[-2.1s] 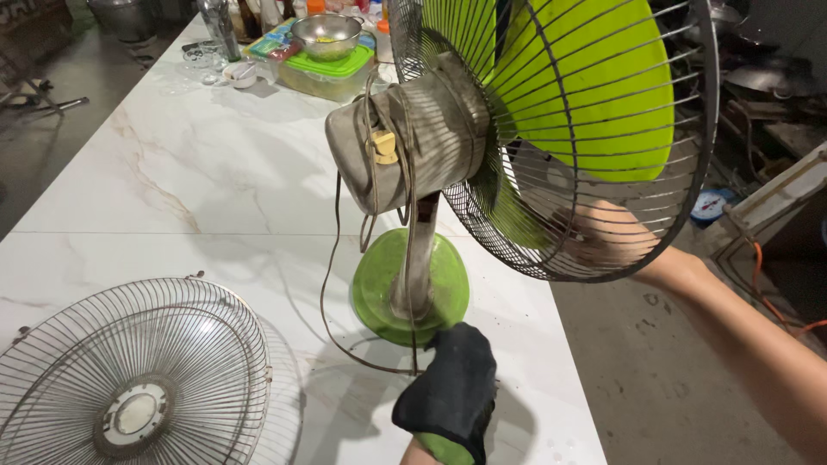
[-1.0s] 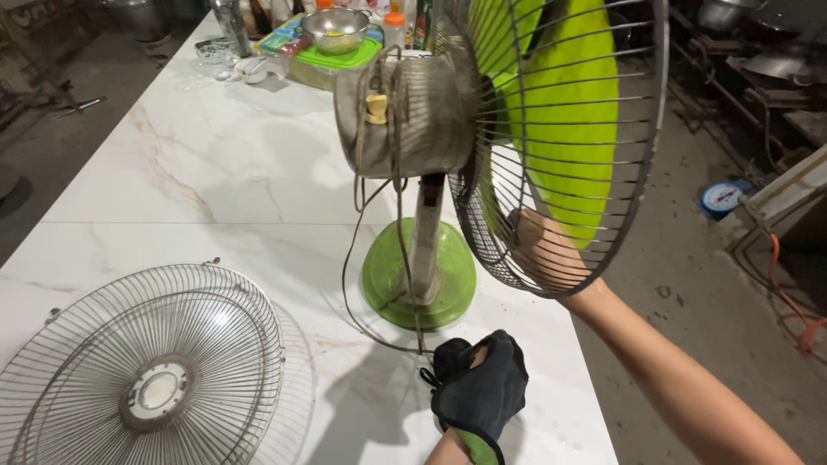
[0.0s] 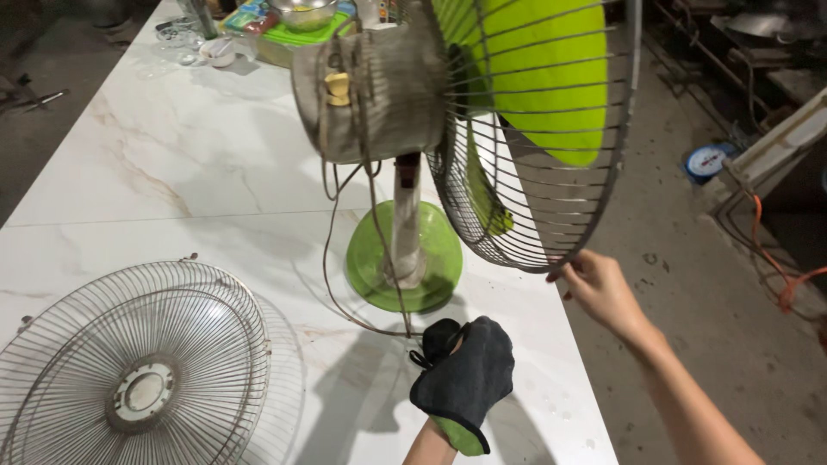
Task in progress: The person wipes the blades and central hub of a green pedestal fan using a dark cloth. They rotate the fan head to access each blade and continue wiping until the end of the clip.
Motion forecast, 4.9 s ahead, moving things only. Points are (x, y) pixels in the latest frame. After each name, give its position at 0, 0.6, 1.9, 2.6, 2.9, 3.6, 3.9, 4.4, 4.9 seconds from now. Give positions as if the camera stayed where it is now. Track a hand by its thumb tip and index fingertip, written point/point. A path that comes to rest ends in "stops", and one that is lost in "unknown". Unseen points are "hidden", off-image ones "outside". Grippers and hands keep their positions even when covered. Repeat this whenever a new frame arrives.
green pedestal fan: (452, 116) (436, 113) (477, 101) (458, 131) (453, 131) (412, 134) (379, 140) (405, 169) (424, 173)
dark grey and green cloth: (468, 381) (545, 344) (511, 218) (498, 254) (506, 259) (468, 308) (446, 323) (517, 301) (447, 270)
left hand: (473, 356)/(479, 346) (565, 346)/(558, 316) (565, 301)/(547, 260) (559, 311)/(543, 283) (542, 320)/(515, 288) (378, 333)/(413, 320) (362, 356)/(382, 336) (398, 402)/(384, 368) (337, 238)/(341, 157)
right hand: (560, 261)/(553, 265) (572, 308)/(518, 311) (527, 177)/(518, 147) (528, 262)/(513, 248) (560, 241)/(549, 237) (510, 261)/(478, 276) (501, 277)/(460, 284) (576, 255)/(525, 227) (487, 222)/(446, 206)

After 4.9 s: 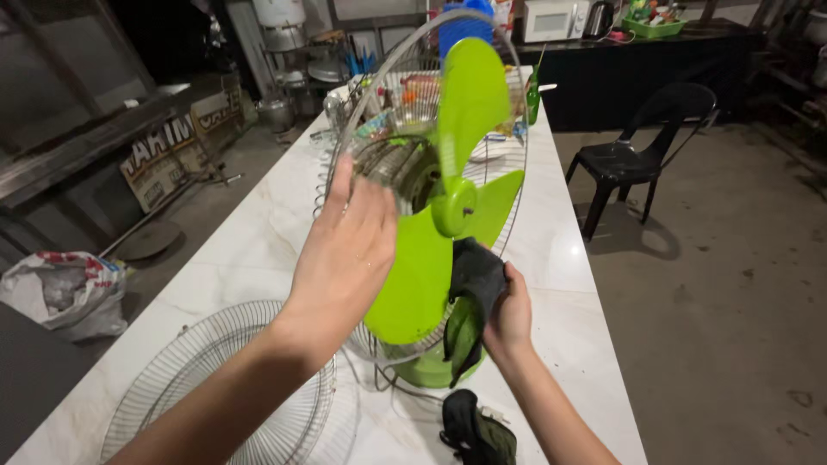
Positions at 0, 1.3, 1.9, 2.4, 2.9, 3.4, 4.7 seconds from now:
green pedestal fan: (433, 207) (440, 204) (455, 213) (438, 203) (431, 205) (440, 211) (444, 181)
dark grey and green cloth: (472, 300) (459, 347) (450, 179) (440, 211) (503, 305) (519, 348) (473, 86)
left hand: (368, 237)/(376, 190) (434, 316)/(456, 315) (440, 106)/(430, 94) (438, 202)/(404, 179) (529, 318)/(517, 297) (537, 381)/(535, 361) (507, 265)/(440, 196)
right hand: (508, 263)/(476, 248) (497, 254)/(493, 216) (423, 218)/(451, 155) (429, 217)/(455, 158) (475, 221)/(464, 184) (505, 294)/(499, 234) (494, 130)/(462, 84)

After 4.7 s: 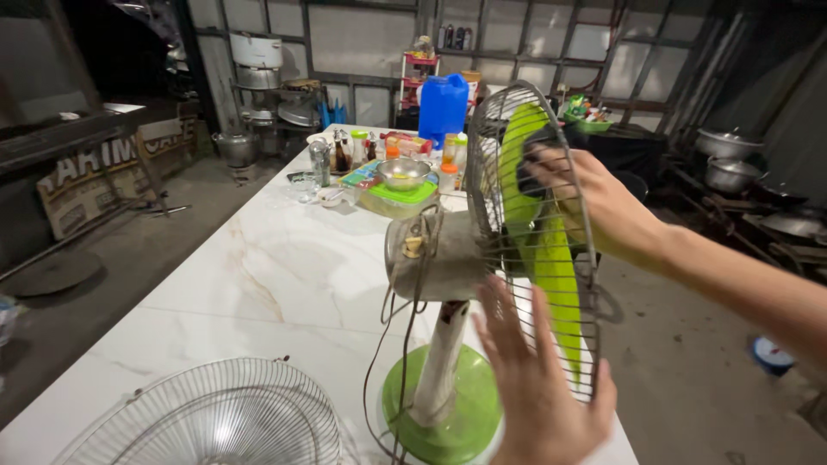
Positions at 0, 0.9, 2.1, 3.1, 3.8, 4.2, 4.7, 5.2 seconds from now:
green pedestal fan: (491, 258) (489, 259) (569, 291) (582, 315) (581, 300) (571, 291) (583, 295) (562, 288)
dark grey and green cloth: (536, 168) (521, 211) (665, 464) outside (519, 394) (512, 452) (507, 451) (547, 422)
left hand: (611, 371)/(538, 289) (531, 389)/(535, 339) (521, 449)/(499, 391) outside (552, 366)/(566, 305) (542, 358)/(567, 317) (543, 368)/(583, 291) outside/(621, 445)
right hand: (553, 213)/(526, 165) (555, 228)/(521, 221) (679, 422)/(672, 431) outside/(686, 457) (517, 357)/(502, 358) (512, 412)/(493, 397) (515, 431)/(499, 401) (545, 381)/(525, 376)

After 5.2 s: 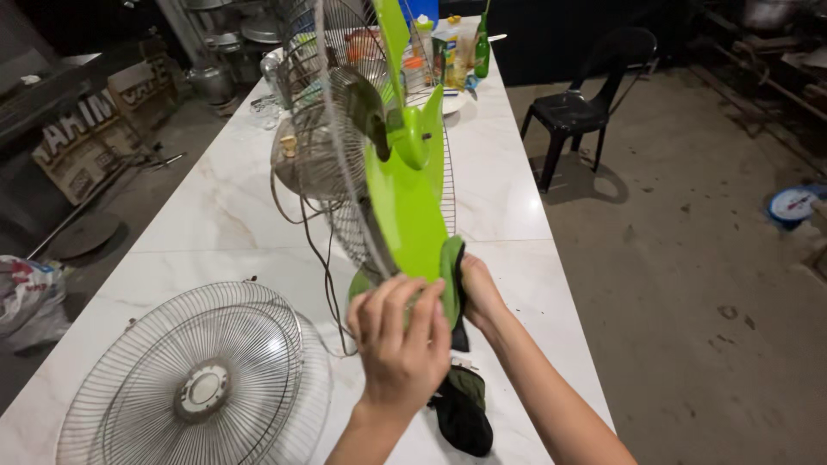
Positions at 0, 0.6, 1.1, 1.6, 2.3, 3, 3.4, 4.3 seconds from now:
green pedestal fan: (388, 161) (386, 158) (389, 159) (403, 180) (396, 168) stops
dark grey and green cloth: (454, 291) (427, 308) (437, 305) (459, 276) (456, 269) (436, 305) (433, 310) (474, 275)
left hand: (433, 308)/(434, 288) (381, 282)/(354, 260) (392, 287)/(339, 247) (380, 301)/(355, 260) (447, 213)/(452, 195) (427, 219)/(431, 208) (430, 219)/(432, 211) (442, 226)/(438, 214)
right hand: (451, 257)/(435, 255) (432, 279)/(420, 258) (448, 265)/(429, 263) (468, 240)/(457, 228) (462, 244)/(452, 230) (433, 294)/(421, 265) (436, 296)/(427, 263) (484, 252)/(468, 251)

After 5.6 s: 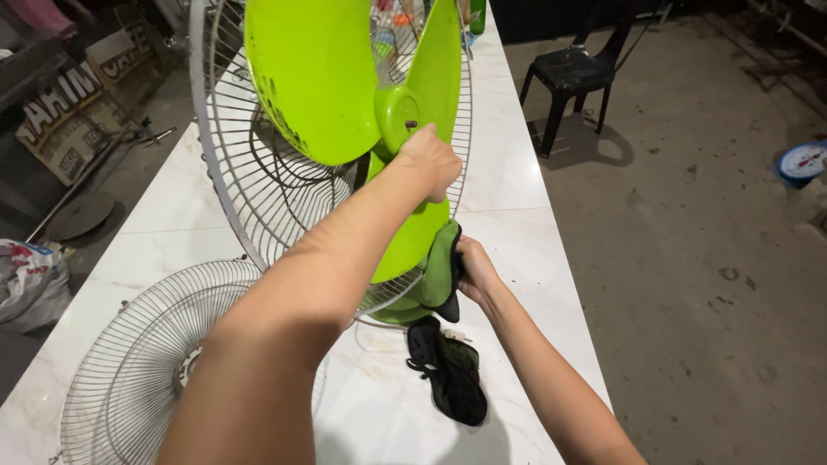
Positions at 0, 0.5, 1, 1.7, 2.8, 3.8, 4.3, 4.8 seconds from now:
green pedestal fan: (381, 129) (380, 129) (380, 134) (384, 131) (386, 130) (373, 147) (384, 144) (386, 146)
dark grey and green cloth: (442, 270) (442, 266) (436, 272) (391, 329) (447, 272) (447, 336) (451, 264) (454, 281)
left hand: (430, 190)/(431, 180) (431, 187)/(432, 178) (431, 188)/(432, 180) (435, 188)/(435, 179) (470, 198)/(457, 185) (488, 169)/(464, 176) (487, 192)/(470, 195) (491, 209)/(467, 210)
right hand: (448, 245)/(433, 237) (448, 246)/(433, 237) (438, 258)/(427, 242) (400, 295)/(388, 284) (447, 241)/(435, 236) (468, 302)/(443, 302) (454, 261)/(458, 231) (466, 264)/(461, 247)

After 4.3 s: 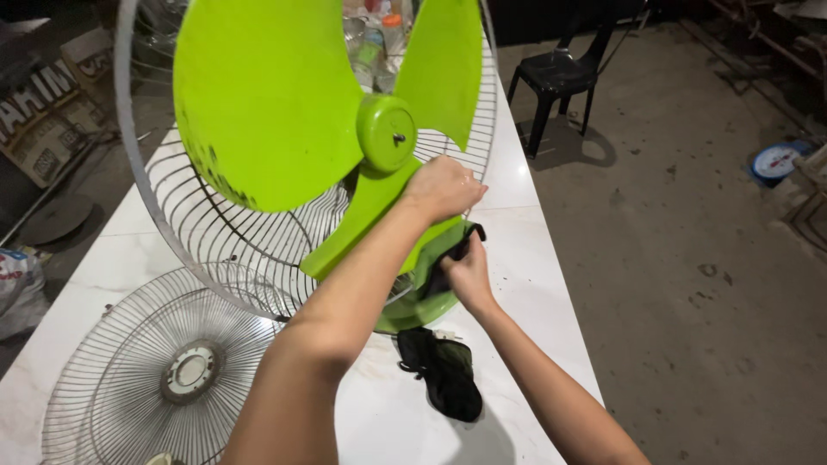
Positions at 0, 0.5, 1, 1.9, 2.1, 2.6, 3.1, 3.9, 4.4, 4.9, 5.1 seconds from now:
green pedestal fan: (377, 142) (380, 144) (382, 145) (382, 144) (385, 136) (384, 142) (379, 157) (361, 165) (361, 179) (352, 173) (349, 166)
dark grey and green cloth: (443, 262) (446, 279) (437, 294) (426, 288) (418, 291) (302, 337) (482, 307) (501, 191) (485, 249) (520, 218) (539, 186)
left hand: (479, 191)/(462, 193) (483, 207)/(460, 208) (478, 220)/(451, 218) (480, 209)/(458, 209) (489, 187)/(467, 190) (496, 161)/(476, 167) (445, 240)/(428, 241) (382, 269)/(369, 264) (406, 275)/(389, 261) (465, 144)/(450, 143) (467, 136)/(454, 134)
right hand: (446, 259)/(450, 229) (458, 262)/(453, 245) (447, 273)/(439, 257) (439, 269)/(433, 264) (433, 275)/(423, 265) (355, 306)/(345, 298) (504, 288)/(493, 282) (514, 149)/(507, 139) (498, 238)/(495, 221) (532, 186)/(534, 170) (544, 135)/(533, 121)

